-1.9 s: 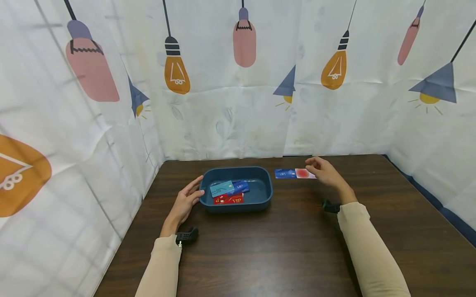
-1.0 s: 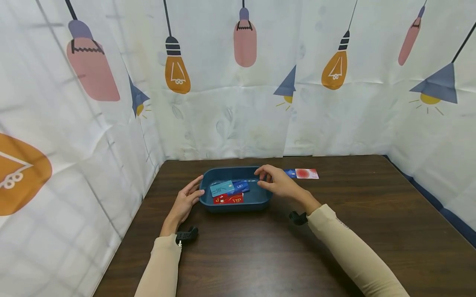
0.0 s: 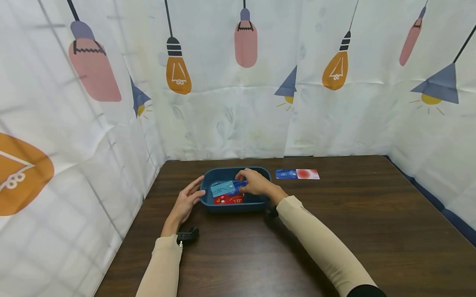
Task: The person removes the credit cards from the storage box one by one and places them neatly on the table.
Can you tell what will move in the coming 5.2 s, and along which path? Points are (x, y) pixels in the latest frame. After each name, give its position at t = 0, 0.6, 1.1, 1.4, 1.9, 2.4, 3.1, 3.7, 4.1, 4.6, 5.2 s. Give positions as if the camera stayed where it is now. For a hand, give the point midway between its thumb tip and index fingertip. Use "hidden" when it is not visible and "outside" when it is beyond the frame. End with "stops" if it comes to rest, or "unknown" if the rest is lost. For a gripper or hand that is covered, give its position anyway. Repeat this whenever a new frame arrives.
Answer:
right hand: (230, 186) (232, 188) (232, 188) (233, 189) (232, 189) (232, 189) (234, 187) (236, 187) (238, 185) stops

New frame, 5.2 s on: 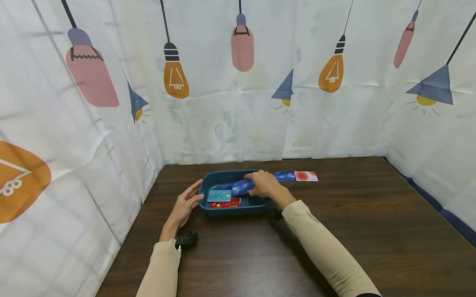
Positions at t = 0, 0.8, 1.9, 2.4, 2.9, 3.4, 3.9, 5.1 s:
dark blue VIP card: (243, 187) (242, 185) (260, 183) (270, 181) (276, 181) (282, 178) (285, 180) (288, 189)
right hand: (238, 187) (238, 185) (258, 185) (268, 184) (274, 182) (281, 180) (283, 182) (286, 190)

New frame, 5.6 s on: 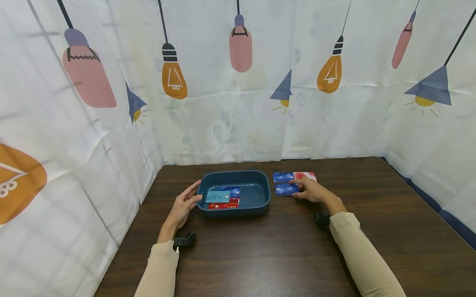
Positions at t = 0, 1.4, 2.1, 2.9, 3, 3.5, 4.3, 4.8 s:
right hand: (286, 190) (285, 189) (285, 189) (285, 188) (286, 188) (279, 181) (253, 189) (235, 195)

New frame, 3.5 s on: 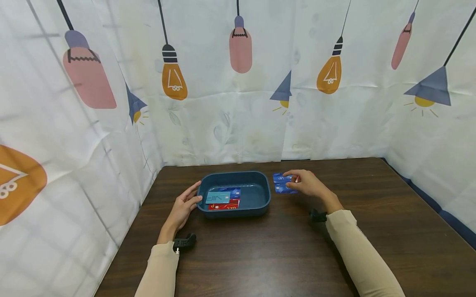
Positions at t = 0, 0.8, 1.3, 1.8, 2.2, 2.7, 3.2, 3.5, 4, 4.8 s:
right hand: (279, 182) (253, 189) (235, 196) (225, 191) (222, 192) (217, 195) (216, 198) (217, 199) (218, 200) (220, 201)

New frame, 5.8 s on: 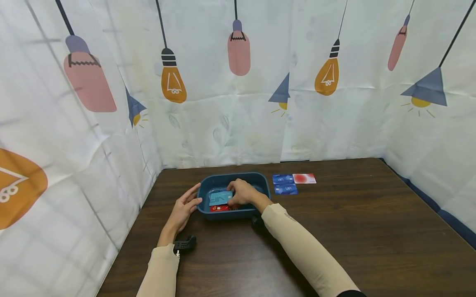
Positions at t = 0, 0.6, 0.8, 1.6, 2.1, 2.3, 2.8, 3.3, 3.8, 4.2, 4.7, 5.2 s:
light blue VIP card: (221, 198) (219, 193) (219, 193) (227, 192) (236, 190) (238, 190) (245, 189) (255, 187) (262, 186) (268, 186) (276, 184) (281, 184)
right hand: (219, 199) (217, 195) (217, 194) (224, 190) (234, 189) (237, 189) (245, 188) (255, 187) (262, 187) (269, 186) (277, 185) (282, 183)

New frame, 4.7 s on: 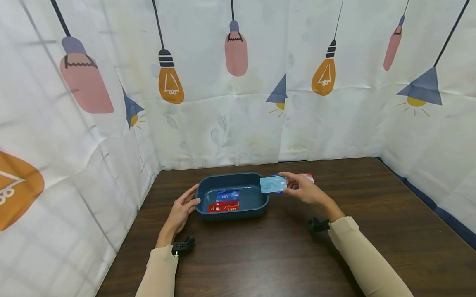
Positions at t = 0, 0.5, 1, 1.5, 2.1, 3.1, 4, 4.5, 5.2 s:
light blue VIP card: (274, 184) (279, 184) (288, 182) (296, 184) (304, 188) stops
right hand: (275, 184) (280, 183) (289, 181) (297, 183) (306, 186) stops

